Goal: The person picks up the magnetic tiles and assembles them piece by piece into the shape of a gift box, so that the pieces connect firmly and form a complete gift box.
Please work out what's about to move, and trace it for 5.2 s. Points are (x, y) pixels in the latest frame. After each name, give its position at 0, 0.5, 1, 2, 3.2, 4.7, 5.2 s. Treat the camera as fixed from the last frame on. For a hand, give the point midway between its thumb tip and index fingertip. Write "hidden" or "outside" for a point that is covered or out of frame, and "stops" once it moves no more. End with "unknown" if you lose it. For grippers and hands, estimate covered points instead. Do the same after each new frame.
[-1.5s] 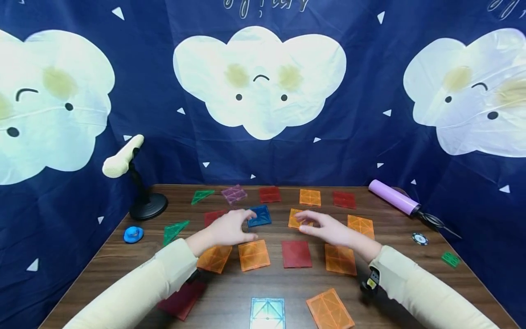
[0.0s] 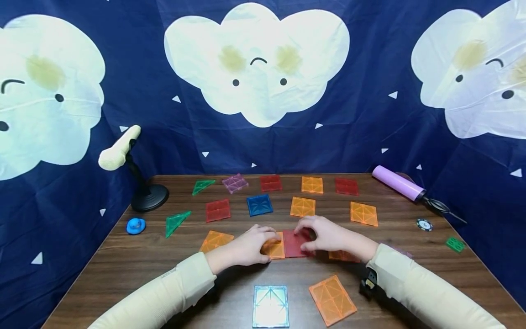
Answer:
orange square magnetic tile: (302, 207) (300, 206) (294, 215) stops
blue square magnetic tile: (260, 205) (260, 205) (260, 205) (261, 203) (273, 219) stops
orange square magnetic tile: (364, 214) (364, 214) (364, 214) (364, 214) (364, 214) (337, 213) (316, 216)
left hand: (269, 250) (271, 250) (272, 249) (255, 205) (267, 223) (280, 247) (280, 246)
right hand: (292, 239) (294, 211) (288, 219) (287, 238) (288, 242) (328, 216) (307, 219)

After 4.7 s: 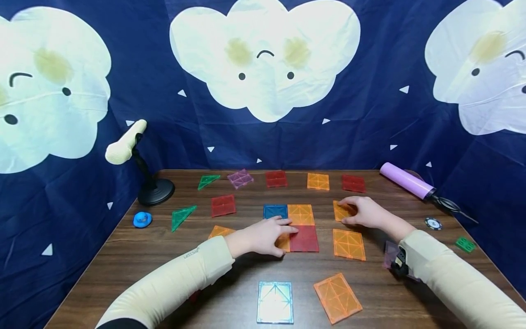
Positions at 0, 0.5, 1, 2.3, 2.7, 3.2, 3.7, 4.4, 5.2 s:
orange square magnetic tile: (344, 211) (321, 214) stops
orange square magnetic tile: (348, 245) (348, 245) (348, 245) (327, 238) stops
orange square magnetic tile: (220, 233) (220, 233) (220, 233) (220, 233) (220, 233) (221, 241) (239, 239) (249, 237) (248, 239)
right hand: (334, 214) (312, 217) (317, 215) (320, 243) stops

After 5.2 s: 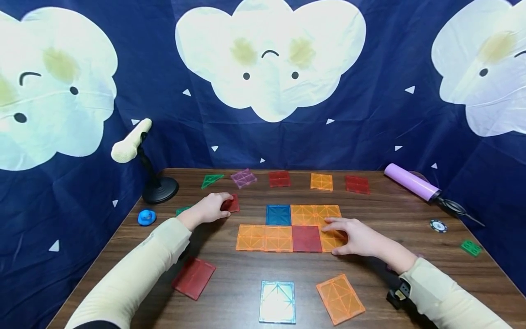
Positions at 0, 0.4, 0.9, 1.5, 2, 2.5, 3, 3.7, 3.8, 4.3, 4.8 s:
red square magnetic tile: (230, 204) (247, 210) (256, 216) (252, 213) stops
orange square magnetic tile: (321, 182) (321, 182) (321, 182) (321, 182) (319, 180) (302, 190) (296, 195) stops
red square magnetic tile: (279, 179) (279, 179) (279, 179) (279, 179) (279, 179) (279, 179) (279, 179) (277, 178) (277, 179) (271, 186) (275, 195)
left hand: (224, 206) (240, 211) (250, 221) (256, 242) (256, 242) unknown
right hand: (320, 243) (320, 242) (321, 242) (314, 219) (309, 188) (296, 197) (293, 202) (278, 189) (276, 189) (271, 196) (276, 206)

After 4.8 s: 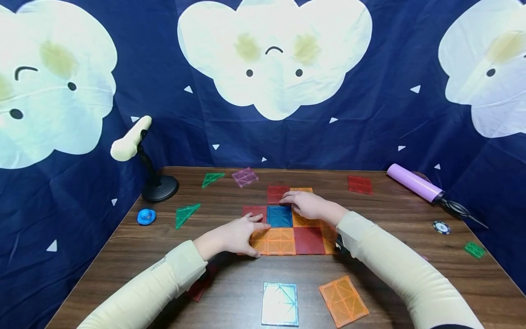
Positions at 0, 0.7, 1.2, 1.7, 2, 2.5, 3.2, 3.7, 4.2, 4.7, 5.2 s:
orange square magnetic tile: (344, 302) (344, 302) (344, 302) (344, 302) (354, 302) (324, 278) (317, 272) stops
light blue square magnetic tile: (280, 303) (280, 303) (280, 303) (280, 303) (280, 303) (280, 303) (280, 303) (281, 301) (283, 274) (287, 271) (294, 277)
left hand: (258, 242) (258, 243) (263, 241) (329, 296) (345, 316) (323, 286) (310, 287) (265, 315) (270, 283) (274, 282) (298, 273)
right hand: (278, 206) (303, 224) (323, 240) (324, 240) (323, 240) (324, 240) (323, 240) (323, 240) (323, 239) (323, 239) (329, 218)

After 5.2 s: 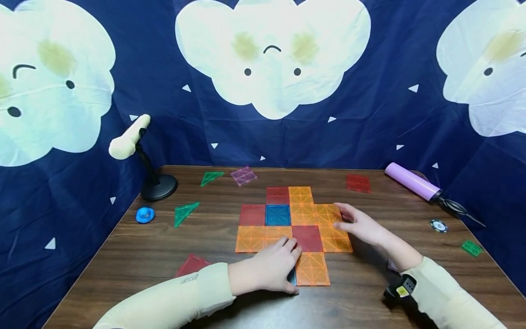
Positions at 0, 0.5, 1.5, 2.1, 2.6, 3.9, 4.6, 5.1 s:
orange square magnetic tile: (277, 234) (277, 234) (277, 234) (277, 234) (277, 234) (277, 234) (280, 230) (277, 223)
red square magnetic tile: (307, 239) (307, 239) (307, 239) (307, 239) (307, 239) (307, 239) (308, 230) (298, 234)
orange square magnetic tile: (328, 215) (330, 214) (321, 204) (319, 204) (318, 204) (319, 203) (318, 203) (323, 211)
orange square magnetic tile: (335, 239) (336, 238) (327, 230) (325, 227) (325, 226) (325, 226) (324, 226) (313, 237)
orange square magnetic tile: (250, 239) (250, 239) (250, 239) (250, 239) (250, 239) (262, 229) (262, 226) (259, 211)
red square magnetic tile: (252, 215) (252, 215) (252, 215) (252, 215) (252, 215) (264, 203) (264, 203) (273, 195)
orange square magnetic tile: (301, 195) (301, 195) (301, 195) (301, 195) (301, 195) (301, 195) (301, 195) (315, 201)
red square magnetic tile: (278, 196) (278, 196) (278, 196) (278, 196) (278, 196) (278, 196) (277, 195) (293, 194)
orange square magnetic tile: (312, 269) (313, 268) (315, 251) (311, 246) (311, 246) (311, 246) (312, 246) (291, 249)
light blue square magnetic tile: (291, 275) (293, 276) hidden hidden (279, 246) (279, 246) (280, 246) (264, 234)
left hand: (295, 271) (296, 269) (303, 251) (296, 241) (232, 219) (256, 218) (257, 230) (247, 215)
right hand: (327, 217) (338, 212) (320, 209) (315, 209) (315, 210) (315, 210) (314, 192) (323, 204)

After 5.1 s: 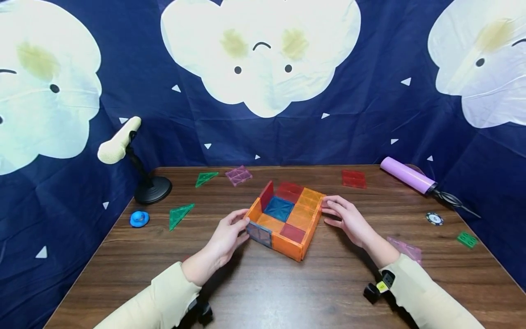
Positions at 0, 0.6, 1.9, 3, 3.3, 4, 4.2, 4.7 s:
red square magnetic tile: (293, 233) (266, 230) stops
orange square magnetic tile: (301, 217) (295, 229) stops
blue square magnetic tile: (279, 209) (291, 213) (295, 214) stops
orange square magnetic tile: (318, 209) (299, 243) (304, 245) stops
orange square magnetic tile: (309, 235) (266, 245) stops
orange square magnetic tile: (254, 211) (263, 195) (268, 196) stops
red square magnetic tile: (267, 195) (288, 193) (294, 195) stops
orange square magnetic tile: (310, 198) (321, 227) (328, 234) (318, 224) stops
red square magnetic tile: (288, 192) (316, 211) (319, 209) (311, 200) stops
orange square magnetic tile: (287, 248) (250, 225) (254, 226) stops
light blue square magnetic tile: (260, 234) (249, 201) (255, 201) stops
red square magnetic tile: (353, 179) (353, 179) (353, 179) (353, 179) (350, 178) (339, 200) (339, 201) (336, 198)
left hand: (242, 216) (242, 190) (247, 216) stops
right hand: (318, 202) (311, 238) (325, 212) (328, 186) (342, 183) (332, 211) (333, 205) (329, 199)

